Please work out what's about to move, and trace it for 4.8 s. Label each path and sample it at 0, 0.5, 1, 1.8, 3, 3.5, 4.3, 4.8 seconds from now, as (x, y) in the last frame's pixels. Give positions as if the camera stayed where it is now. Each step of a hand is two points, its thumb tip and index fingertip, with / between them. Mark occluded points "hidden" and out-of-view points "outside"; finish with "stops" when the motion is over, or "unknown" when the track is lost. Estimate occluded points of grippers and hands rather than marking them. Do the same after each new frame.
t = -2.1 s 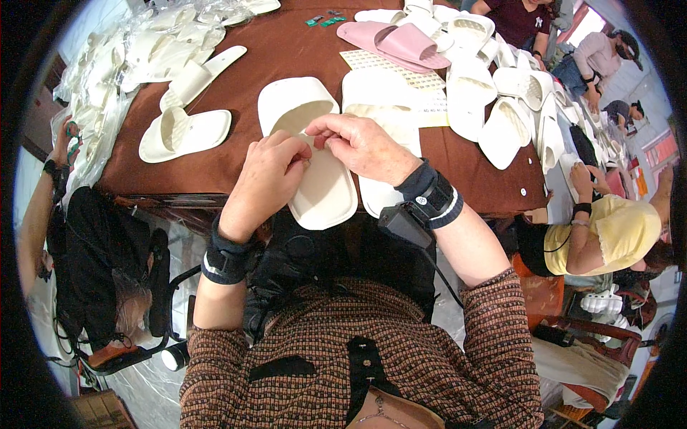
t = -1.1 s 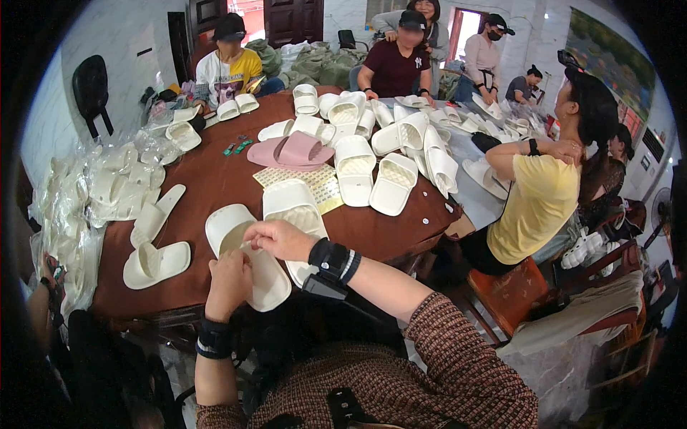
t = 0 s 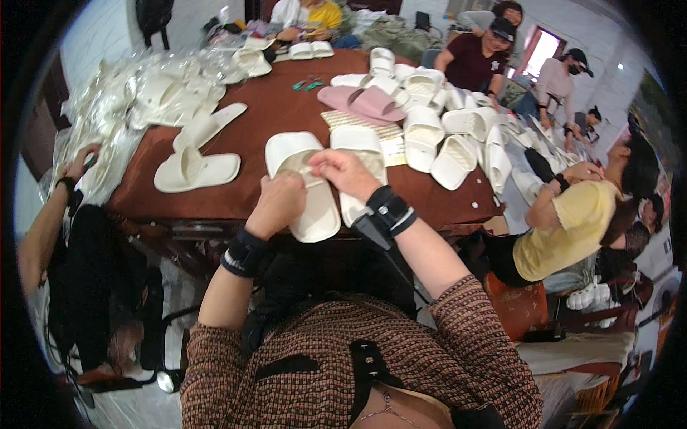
left hand: (299, 187)/(295, 189) (292, 191)/(292, 188) (294, 193)/(292, 191) (287, 194)/(285, 192) stops

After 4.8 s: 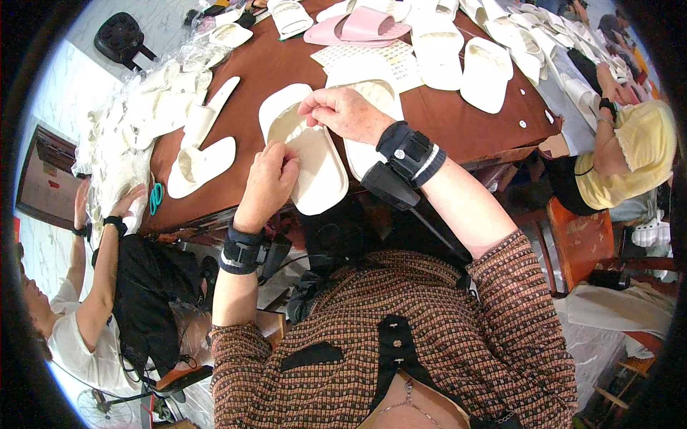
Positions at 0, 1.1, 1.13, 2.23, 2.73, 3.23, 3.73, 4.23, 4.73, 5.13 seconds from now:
left hand: (293, 161)/(290, 159) (307, 148)/(308, 143) (307, 148)/(309, 143) (310, 137)/(310, 133) (312, 141)/(310, 137) (311, 142)/(309, 137) (258, 153)/(258, 147) (258, 160)/(257, 156) (260, 157)/(256, 151) (279, 150)/(264, 115)
right hand: (313, 110)/(303, 114) (314, 114)/(303, 116) (314, 114)/(303, 116) (315, 110)/(305, 110) (316, 111)/(305, 110) (315, 111)/(304, 111) (318, 112)/(307, 110) (324, 111)/(311, 114) (359, 76)/(354, 54) (356, 90)/(354, 63)

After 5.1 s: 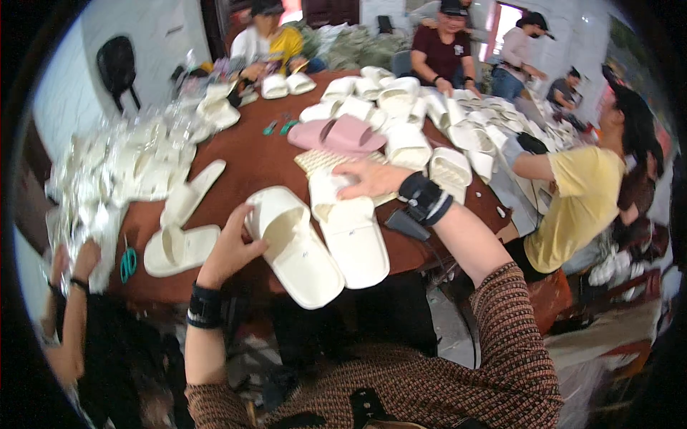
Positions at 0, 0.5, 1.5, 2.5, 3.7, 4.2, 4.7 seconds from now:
white slide slipper, size 41: (293, 247) (284, 246) (314, 259) (322, 261) (316, 258) (315, 257) (326, 245)
white slide slipper, size 41: (348, 225) (381, 209) (393, 210) (359, 238) (345, 247) (341, 245) (355, 233)
left hand: (263, 246)/(250, 209) (254, 256)/(232, 217) (252, 277)/(242, 256) (268, 282)/(251, 257) (261, 278)/(248, 248) (264, 277)/(249, 248) (266, 273)/(254, 249)
right hand: (338, 198)/(335, 170) (392, 182)/(401, 170) (437, 198)/(440, 205) (389, 226)/(399, 234) (361, 237)/(364, 246) (358, 235)/(362, 245) (381, 222)/(383, 233)

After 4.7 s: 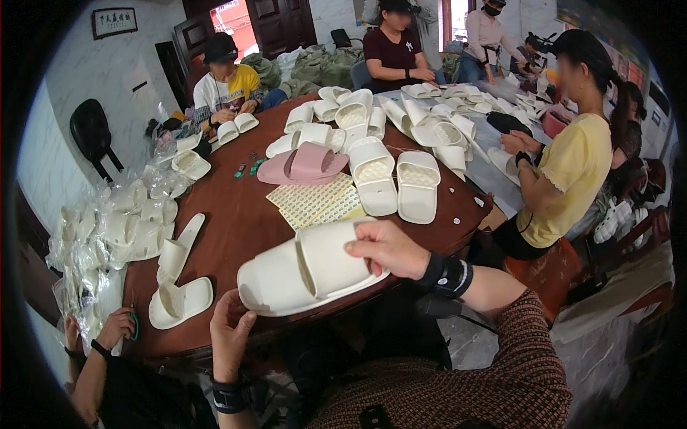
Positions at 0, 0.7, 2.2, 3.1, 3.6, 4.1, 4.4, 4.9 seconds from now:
white slide slipper, size 41: (301, 278) (413, 136) (446, 165) stops
white slide slipper, size 41: (325, 261) (416, 127) (451, 156) stops
white slide slipper, size 38: (180, 302) (180, 302) (175, 301) (157, 235) (210, 202) (238, 284) (245, 308) (260, 296)
white slide slipper, size 38: (179, 250) (179, 250) (179, 250) (180, 259) (269, 259) (294, 284) (291, 284) (295, 271)
left hand: (255, 313)/(240, 293) outside (155, 307)/(146, 296) (125, 248)/(124, 235) (143, 206)/(143, 179) (204, 273)/(201, 243) (216, 301)/(217, 270) (241, 290)/(236, 264)
right hand: (346, 245)/(352, 254) (425, 145)/(423, 136) (469, 186)/(467, 175) (432, 217)/(423, 206) (422, 229)/(412, 215) (370, 266)/(358, 252) (325, 277)/(311, 268) (316, 263)/(306, 254)

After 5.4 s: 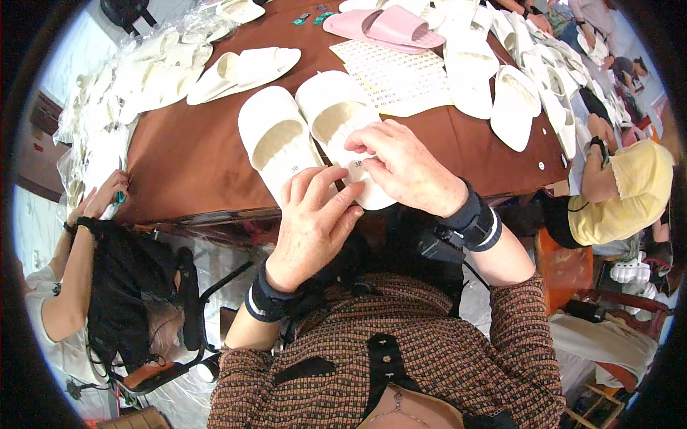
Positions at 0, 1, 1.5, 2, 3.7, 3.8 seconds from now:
right hand: (371, 158)/(354, 142) (366, 156)/(349, 137) (361, 153)/(346, 137) (367, 148)/(353, 135) (382, 149)/(370, 132) (382, 151)/(371, 133)

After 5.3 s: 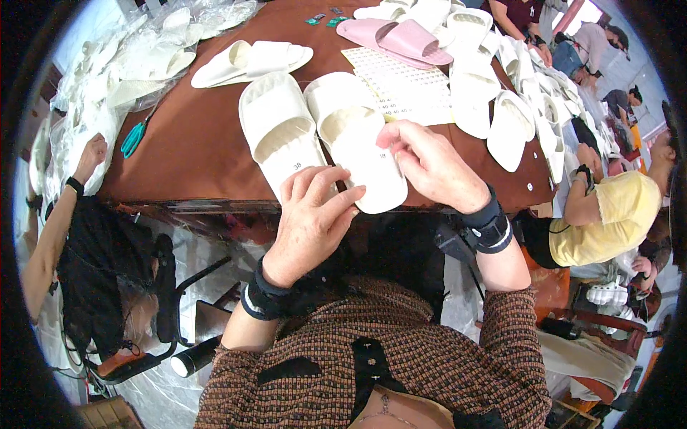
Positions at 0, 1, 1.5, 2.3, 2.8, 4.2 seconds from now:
white slide slipper, size 38: (282, 139) (282, 139) (285, 149) (472, 31) (501, 47) (501, 47)
white slide slipper, size 38: (355, 142) (355, 142) (340, 141) (502, 47) (536, 78) (536, 78)
nested pair of white slippers: (252, 63) (252, 63) (252, 63) (252, 63) (250, 66) (372, 191)
left hand: (347, 210)/(359, 192) (242, 192)/(244, 177) (244, 179)/(247, 164) (246, 160)/(249, 139) (249, 74)/(243, 61) (350, 215)/(356, 188)
right hand: (401, 150)/(386, 141) (364, 121)/(367, 112) (300, 164)/(302, 132) (500, 57)/(500, 44) (451, 115)/(448, 100) (428, 130)/(407, 126)

